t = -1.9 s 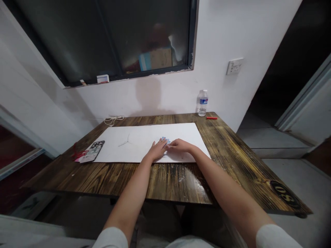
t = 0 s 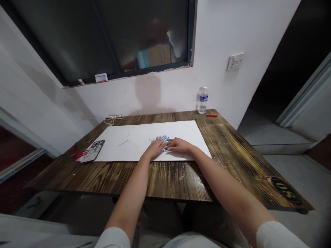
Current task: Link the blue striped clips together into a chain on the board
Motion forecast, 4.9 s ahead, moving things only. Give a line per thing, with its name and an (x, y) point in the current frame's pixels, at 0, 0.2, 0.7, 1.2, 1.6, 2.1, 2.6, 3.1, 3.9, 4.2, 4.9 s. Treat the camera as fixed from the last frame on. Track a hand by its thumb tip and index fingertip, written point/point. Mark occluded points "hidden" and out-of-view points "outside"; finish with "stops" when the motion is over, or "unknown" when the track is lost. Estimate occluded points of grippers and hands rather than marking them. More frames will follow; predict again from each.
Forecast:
left hand: (166, 144)/(165, 140) (169, 146)/(170, 139) (161, 141)/(160, 145) (164, 141)/(168, 139) (163, 139)/(164, 142) (171, 149)/(166, 149) (172, 150)/(166, 141) (162, 141)/(155, 144) (172, 150)/(174, 146) (161, 141)/(160, 143) (166, 146)/(166, 145)
right hand: (168, 150)/(166, 151) (170, 140)/(168, 143) (171, 142)/(170, 142) (168, 144)/(165, 142) (168, 147)/(166, 140) (169, 143)/(167, 135) (169, 140)/(168, 140) (165, 144)/(165, 134) (173, 135)/(171, 132) (172, 149)/(170, 138) (170, 141)/(169, 141)

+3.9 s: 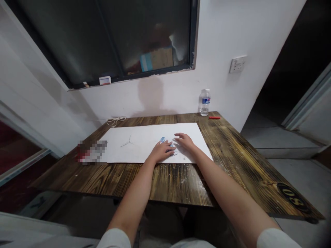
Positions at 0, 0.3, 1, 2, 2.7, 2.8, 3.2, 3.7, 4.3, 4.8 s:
left hand: (174, 152)/(176, 149) (163, 143)/(162, 145) (168, 149)/(168, 147) (165, 144)/(161, 140) (168, 147)/(169, 142) (167, 145)/(166, 140) (167, 145)/(168, 142) (168, 145)/(169, 148) stops
right hand: (175, 137)/(173, 134) (174, 151)/(171, 140) (172, 143)/(171, 143) (173, 140)/(172, 141) (174, 143)/(173, 139) (175, 143)/(173, 137) (177, 143)/(172, 137) (172, 145)/(168, 141) stops

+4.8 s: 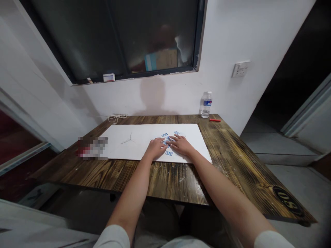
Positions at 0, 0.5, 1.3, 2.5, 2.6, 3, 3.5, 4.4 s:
left hand: (167, 146)/(167, 148) (165, 143)/(163, 147) (161, 145)/(164, 141) (160, 142)/(158, 140) (160, 143)/(157, 139) (161, 142)/(157, 138) (174, 153)/(178, 152) (176, 152)/(182, 151)
right hand: (171, 146)/(167, 142) (171, 146)/(168, 144) (173, 146)/(168, 145) (174, 143)/(171, 144) (174, 143)/(171, 144) (177, 140)/(173, 140) (177, 146)/(178, 136) (181, 143)/(183, 138)

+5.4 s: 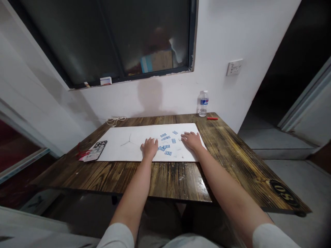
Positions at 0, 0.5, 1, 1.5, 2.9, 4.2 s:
right hand: (183, 138)/(181, 136) (184, 137)/(185, 135) (189, 135)/(188, 138) (191, 133)/(189, 136) (188, 136)/(190, 132) (191, 136)/(193, 135)

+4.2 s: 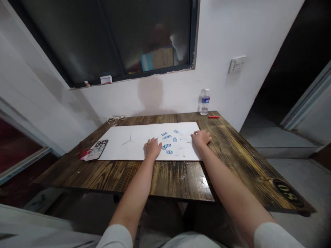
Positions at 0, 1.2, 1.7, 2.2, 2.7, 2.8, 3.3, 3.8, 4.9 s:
blue striped clip: hidden (193, 125) (169, 131) (166, 135) (165, 135) (163, 133) (156, 131) stops
left hand: (161, 143)/(159, 140) (150, 131)/(153, 140) (155, 131)/(153, 126) (157, 131)/(170, 135) (166, 137)/(165, 139) (164, 135)/(162, 138) (158, 133)/(157, 135) stops
right hand: (192, 135)/(194, 134) (191, 122)/(192, 125) (170, 130)/(169, 131) (166, 135)/(167, 135) (168, 132)/(167, 135) (173, 128)/(168, 131) (205, 115)/(191, 113) (206, 119)/(200, 128) (191, 136)/(188, 134)

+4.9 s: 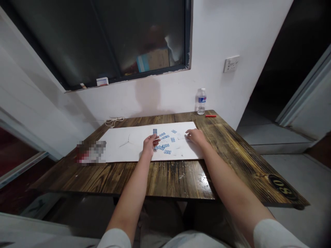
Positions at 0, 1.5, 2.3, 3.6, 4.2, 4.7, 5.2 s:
blue striped clip: (155, 132) (155, 131) (160, 132) (162, 135) (164, 134) (161, 133) (160, 133)
blue striped clip: (187, 134) (185, 130) (165, 132) (165, 134) (165, 134) (162, 133) (161, 133)
left hand: (156, 134)/(155, 136) (157, 134)/(156, 135) (161, 136)/(162, 136) (166, 138)/(166, 139) (165, 137)/(164, 138) (162, 136)/(161, 136) (162, 137)/(160, 136)
right hand: (188, 136)/(186, 133) (185, 129)/(184, 130) (165, 135)/(167, 137) (166, 135)/(167, 137) (164, 136)/(166, 138) (183, 136)/(183, 136) (188, 142)/(185, 139)

